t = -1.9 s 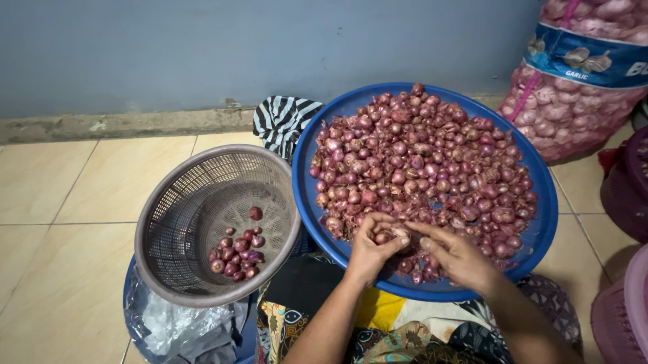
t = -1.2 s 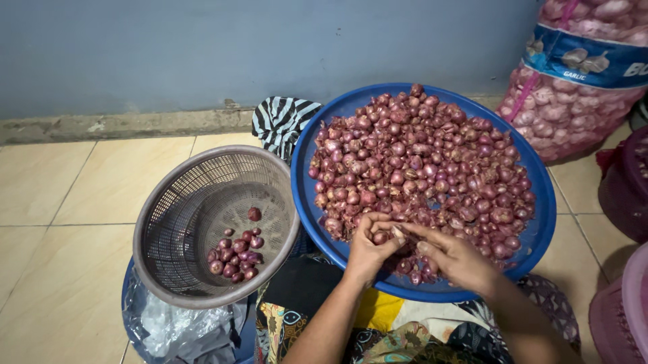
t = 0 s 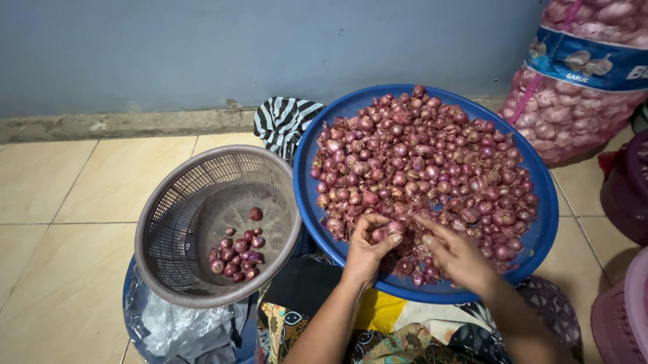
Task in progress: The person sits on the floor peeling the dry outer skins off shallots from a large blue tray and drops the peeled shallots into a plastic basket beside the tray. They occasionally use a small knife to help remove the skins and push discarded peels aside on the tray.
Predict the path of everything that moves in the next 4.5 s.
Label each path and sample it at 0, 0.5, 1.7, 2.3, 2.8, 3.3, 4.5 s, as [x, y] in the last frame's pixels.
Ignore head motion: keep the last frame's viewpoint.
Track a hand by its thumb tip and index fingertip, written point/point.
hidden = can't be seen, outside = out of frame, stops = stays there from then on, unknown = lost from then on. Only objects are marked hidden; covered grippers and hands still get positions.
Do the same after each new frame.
small knife with green handle: [421, 227] [421, 225] [414, 226] [407, 253] [427, 235] [429, 226] [411, 233]
round purple shallot: [396, 229] [396, 228] [392, 225] [359, 232] hidden hidden hidden
left hand: [397, 239]/[386, 224] [395, 234]/[386, 223] [388, 231]/[387, 217] [358, 239]/[360, 224] [376, 244]/[369, 224] [408, 246]/[406, 227] [395, 235]/[388, 225]
right hand: [424, 241]/[419, 219] [429, 234]/[418, 214] [416, 238]/[403, 212] [411, 275]/[410, 258] [406, 246]/[401, 230] [418, 230]/[413, 229] [417, 245]/[408, 221]

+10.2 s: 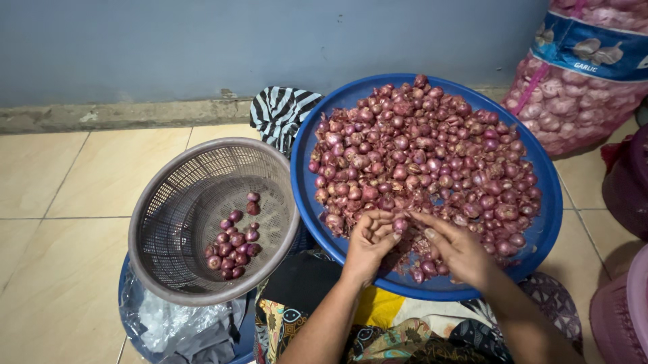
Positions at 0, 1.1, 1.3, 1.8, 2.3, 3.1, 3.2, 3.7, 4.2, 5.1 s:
small knife with green handle: [418, 224] [425, 252] [434, 240] [431, 219] [403, 229] [411, 255] [412, 257] [411, 252] [431, 219] [411, 235]
reddish purple shallot: [400, 225] [390, 237] [392, 239] [380, 234] [374, 229] [373, 226] [369, 225] hidden hidden hidden
small purple shallot: hidden hidden [434, 248] [406, 232] [393, 232] [373, 241] [371, 239] [373, 230] [383, 234] [381, 236]
left hand: [397, 238]/[390, 219] [397, 237]/[396, 229] [406, 240]/[403, 231] [399, 234]/[396, 226] [391, 228]/[386, 222] [368, 216]/[378, 214] [366, 215]/[374, 215] [386, 226]/[385, 223] [401, 233]/[398, 227] [400, 236]/[395, 234]
right hand: [428, 235]/[416, 216] [433, 273]/[435, 258] [430, 258]/[427, 244] [421, 229]/[418, 211] [408, 239]/[401, 218] [413, 265]/[421, 262] [413, 273]/[422, 263] [415, 266]/[419, 257] [420, 232]/[416, 227] [414, 241]/[410, 226]

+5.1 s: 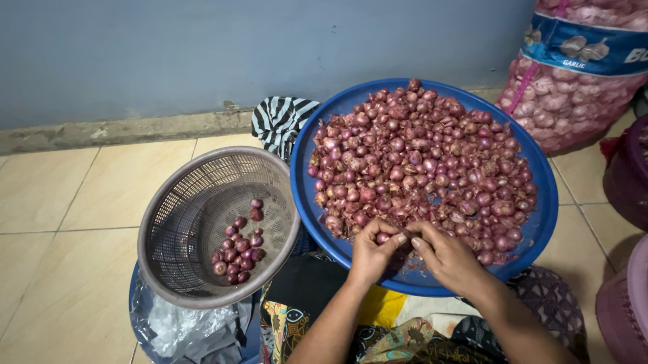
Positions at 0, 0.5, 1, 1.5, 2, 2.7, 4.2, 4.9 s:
small knife with green handle: [411, 235] [408, 234] [411, 227] [408, 226] [407, 228] [403, 228] [411, 222] [406, 236]
red shallot: [402, 236] [400, 237] [392, 226] [389, 225] [389, 227] [387, 226] [392, 225] [313, 221]
left hand: [402, 237]/[396, 235] [401, 238]/[396, 236] [392, 227]/[390, 220] [391, 226]/[389, 219] [392, 226]/[389, 219] [389, 224]/[386, 217] [387, 225]/[387, 215] [290, 220]/[292, 213]
right hand: [415, 240]/[411, 226] [415, 241]/[412, 231] [418, 237]/[407, 220] [411, 239]/[402, 219] [413, 238]/[402, 219] [412, 238]/[398, 222] [421, 233]/[410, 214] [404, 252]/[412, 239]

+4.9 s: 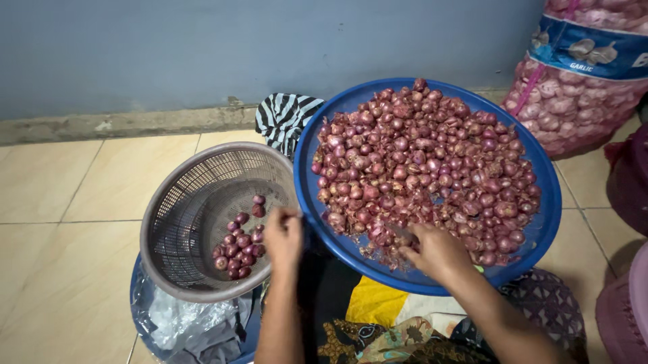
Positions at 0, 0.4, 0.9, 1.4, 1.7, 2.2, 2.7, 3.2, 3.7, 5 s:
small knife with green handle: [407, 236] [428, 221] [426, 220] [410, 224] [410, 226] [410, 228] [406, 228] [417, 225] [426, 222] [416, 205]
red shallot: [315, 218] [265, 214] stops
pinkish shallot: hidden [415, 229] [408, 228] [399, 228] [399, 230] [401, 232] [397, 232] [406, 235] [406, 234] [390, 237]
left hand: [292, 217]/[294, 210] [383, 233]/[376, 214] [407, 234]/[402, 217] [400, 230]/[392, 221] [400, 231]/[394, 224] [402, 233]/[395, 226] [399, 232]/[390, 226] [406, 239]/[402, 227] [399, 229]/[407, 229] [387, 219]/[388, 219]
right hand: [405, 251]/[414, 239] [411, 235]/[421, 222] [419, 227]/[424, 213] [416, 239]/[408, 218] [413, 235]/[408, 225] [412, 233]/[406, 225] [408, 235]/[405, 226] [410, 222]/[408, 225] [420, 235]/[424, 218] [406, 221]/[412, 196]

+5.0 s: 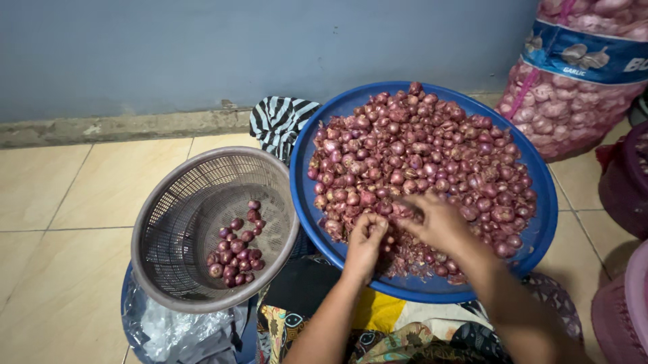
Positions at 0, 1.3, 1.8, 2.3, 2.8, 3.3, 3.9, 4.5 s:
small knife with green handle: [412, 208] [412, 229] [433, 215] [426, 214] [418, 214] [409, 214] [367, 204] [359, 212]
left hand: [384, 223]/[384, 222] [416, 258]/[411, 254] [397, 233]/[395, 235] [393, 241]/[387, 236] [388, 245]/[379, 231] [404, 250]/[395, 231] [378, 231]/[376, 224] [372, 234]/[366, 230]
right hand: [402, 224]/[408, 200] [405, 216]/[395, 205] [432, 228]/[421, 214] [424, 241]/[427, 234] [421, 236]/[424, 232] [399, 210]/[383, 208] [387, 216]/[372, 202] [359, 246]/[344, 215]

